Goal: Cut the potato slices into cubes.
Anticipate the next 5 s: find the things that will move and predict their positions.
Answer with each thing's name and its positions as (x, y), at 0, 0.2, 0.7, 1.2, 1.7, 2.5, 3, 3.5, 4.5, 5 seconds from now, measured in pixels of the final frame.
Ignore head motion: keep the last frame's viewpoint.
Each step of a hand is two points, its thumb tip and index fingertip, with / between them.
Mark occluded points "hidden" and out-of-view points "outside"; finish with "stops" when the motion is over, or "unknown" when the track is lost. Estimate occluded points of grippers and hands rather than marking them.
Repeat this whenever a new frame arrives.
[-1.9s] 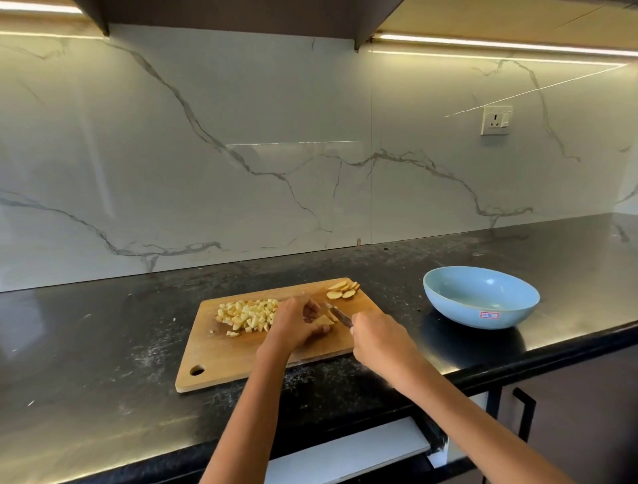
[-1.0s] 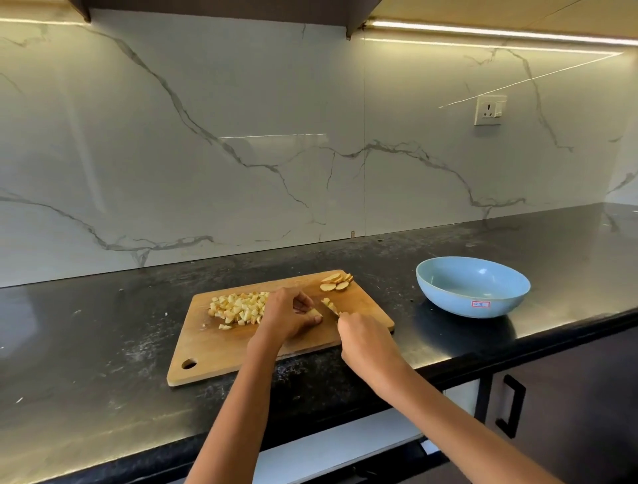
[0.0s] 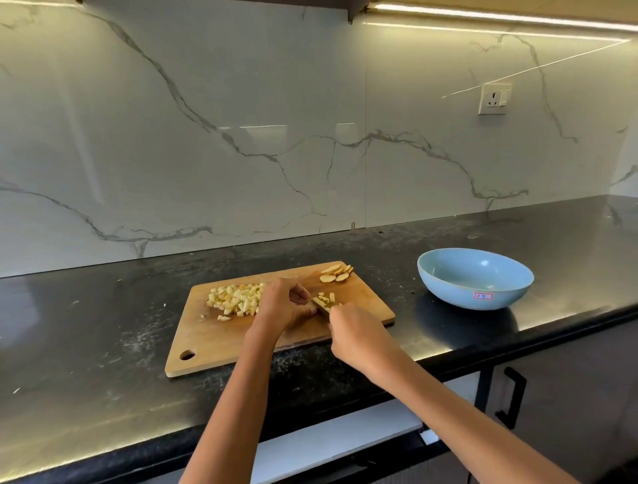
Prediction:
small knife with red handle: (327, 312) (330, 311) (328, 309) (320, 308) (334, 306) (345, 302) (353, 279) (323, 232) (356, 236) (352, 238)
bunch of cut potato strips: (318, 302) (321, 301) (318, 301) (320, 300) (321, 302) (327, 303) (337, 302) hidden hidden hidden
left hand: (316, 310)/(309, 300) (315, 309)/(309, 300) (311, 310)/(306, 300) (309, 311)/(307, 303) (300, 307)/(306, 296) (295, 299)/(301, 259) (357, 303)/(351, 294) (297, 278)/(298, 277) (297, 256)/(300, 245) (335, 270)/(327, 249)
right hand: (334, 325)/(332, 322) (339, 327)/(333, 321) (334, 312)/(334, 313) (332, 319)/(325, 315) (339, 311)/(338, 311) (347, 298)/(348, 296) (355, 284)/(350, 274) (325, 235)/(326, 229) (358, 239)/(353, 239) (355, 239)/(355, 236)

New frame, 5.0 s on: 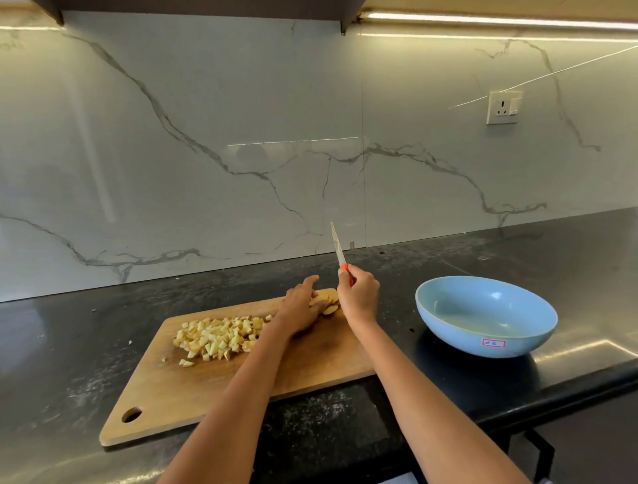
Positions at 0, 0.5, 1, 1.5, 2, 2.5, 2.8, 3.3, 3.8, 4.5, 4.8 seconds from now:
small knife with red handle: (343, 264) (344, 265) (335, 289) (334, 334) (331, 341) (337, 356) (339, 360) (338, 333) (324, 347) (341, 374) (345, 338)
round potato slice: (318, 302) (310, 328) (309, 340) stops
left hand: (325, 301)/(317, 275) (320, 328)/(317, 298) (317, 345)/(307, 310) (323, 341)/(304, 298) (321, 343)/(300, 298) (321, 343)/(323, 315) (322, 344)/(326, 333) (320, 342)/(314, 302) (320, 343)/(304, 298) (320, 342)/(319, 330) (318, 344)/(313, 320)
right hand: (346, 266)/(347, 261) (346, 267)/(346, 263) (337, 294)/(331, 306) (344, 336)/(343, 345) (339, 345)/(339, 353) (344, 367)/(350, 371) (349, 374)/(351, 376) (346, 337)/(346, 339) (331, 353)/(333, 355) (351, 390)/(351, 385) (353, 344)/(357, 353)

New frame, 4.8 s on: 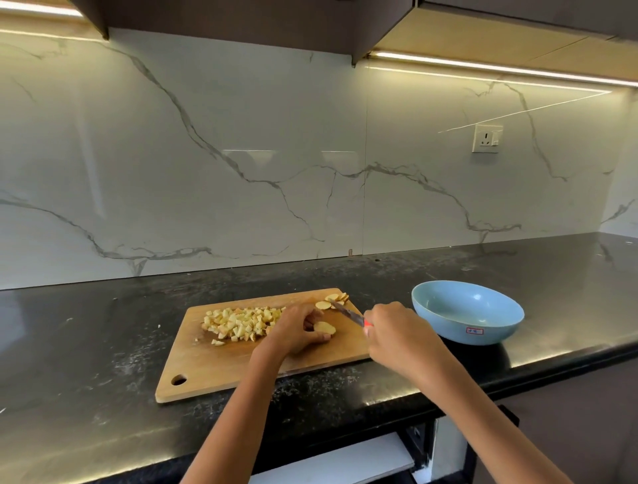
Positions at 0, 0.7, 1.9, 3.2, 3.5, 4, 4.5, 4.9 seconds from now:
small knife with red handle: (360, 320) (334, 333) (333, 335) (358, 340) (354, 348) stops
left hand: (330, 331)/(324, 311) (325, 330)/(317, 302) (316, 327)/(312, 301) (315, 328)/(326, 324) (313, 327)/(324, 312) (310, 326)/(328, 327) (348, 352)/(335, 316) (342, 347)/(332, 333)
right hand: (366, 325)/(369, 333) (336, 338)/(338, 335) (336, 342)/(335, 341) (366, 343)/(373, 349) (359, 352)/(365, 358) (360, 348)/(366, 355) (362, 350)/(374, 363) (361, 345)/(373, 365)

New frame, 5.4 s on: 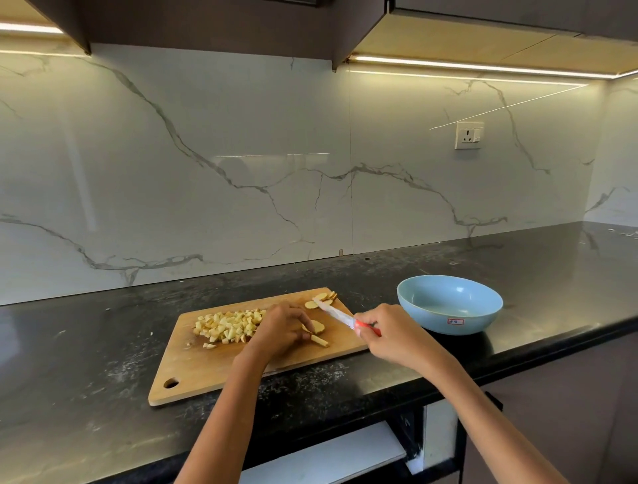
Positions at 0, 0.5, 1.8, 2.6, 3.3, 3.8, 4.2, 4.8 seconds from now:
small knife with red handle: (355, 323) (320, 318) (348, 280) (348, 288) (331, 335) (323, 336) (314, 331) (332, 329)
left hand: (308, 335)/(313, 331) (300, 327)/(307, 324) (325, 334)/(317, 308) (294, 331)/(327, 326) (312, 332)/(315, 316) (310, 330)/(314, 316) (311, 331)/(312, 322) (311, 332)/(308, 326)
right hand: (357, 328)/(359, 344) (319, 338)/(326, 346) (342, 289)/(342, 308) (338, 294)/(341, 309) (336, 340)/(337, 344) (326, 339)/(329, 341) (321, 345)/(316, 341) (335, 340)/(336, 337)

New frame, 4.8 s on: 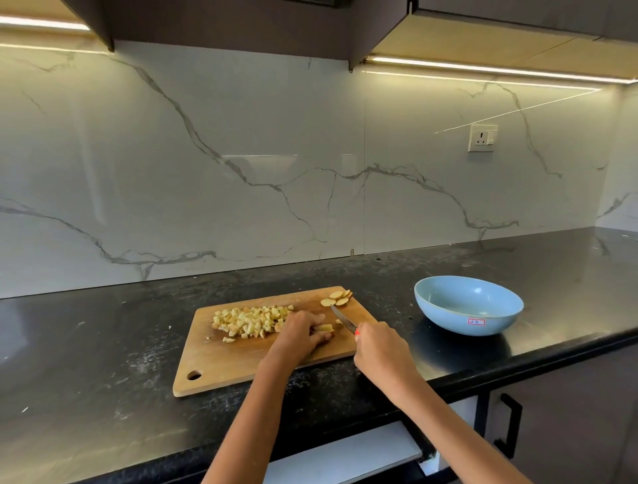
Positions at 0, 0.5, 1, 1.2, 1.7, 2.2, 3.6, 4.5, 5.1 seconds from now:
small knife with red handle: (352, 326) (343, 330) (343, 341) (350, 330) (349, 328) (344, 333) (354, 329) (334, 334) (344, 329)
round potato slice: (324, 327) (330, 327) (333, 330) (329, 330) (329, 330) (332, 327) (330, 328) (332, 325) (336, 324)
left hand: (330, 328)/(326, 323) (326, 325)/(327, 319) (327, 327)/(327, 322) (328, 327)/(327, 321) (319, 323)/(323, 317) (324, 328)/(324, 322) (326, 327)/(326, 320) (322, 329)/(323, 326) (308, 316)/(313, 301)
right hand: (355, 337)/(355, 334) (345, 335)/(346, 336) (350, 355)/(345, 345) (352, 349)/(349, 341) (350, 330)/(351, 333) (348, 336)/(348, 339) (359, 337)/(358, 338) (341, 344)/(340, 344) (353, 327)/(346, 321)

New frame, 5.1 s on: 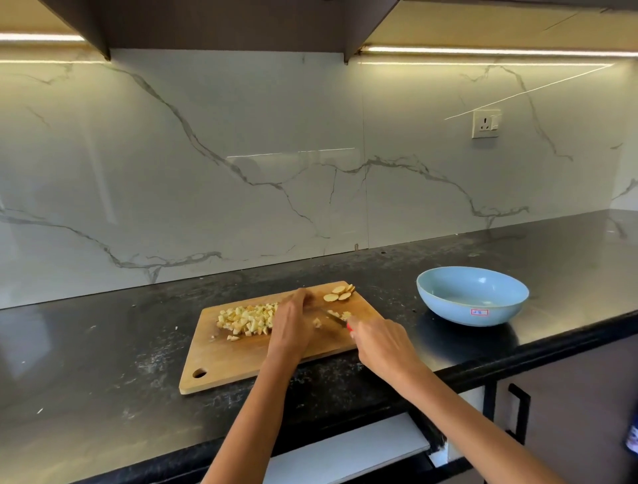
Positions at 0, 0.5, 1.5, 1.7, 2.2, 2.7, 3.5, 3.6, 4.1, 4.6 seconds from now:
small knife with red handle: (345, 324) (344, 325) (357, 320) (365, 309) (366, 281) (351, 252) (350, 255) (351, 255) (352, 256) (349, 265)
round potato slice: hidden hidden (331, 297) (331, 297) (331, 297) (331, 297) (331, 297) (331, 297) (328, 295) (332, 317)
left hand: (309, 313)/(314, 297) (323, 325)/(331, 287) (297, 311)/(299, 277) (300, 306)/(303, 282) (337, 296)/(331, 283) (331, 305)/(328, 305) (315, 283)/(321, 273) (331, 292)/(334, 276) (334, 286)/(322, 280) (342, 318)/(327, 303)
right hand: (354, 322)/(347, 316) (348, 320)/(342, 309) (362, 318)/(357, 311) (370, 311)/(364, 302) (370, 287)/(362, 295) (354, 256)/(349, 267) (354, 259)/(351, 269) (355, 257)/(352, 267) (355, 258)/(353, 268) (352, 268)/(349, 277)

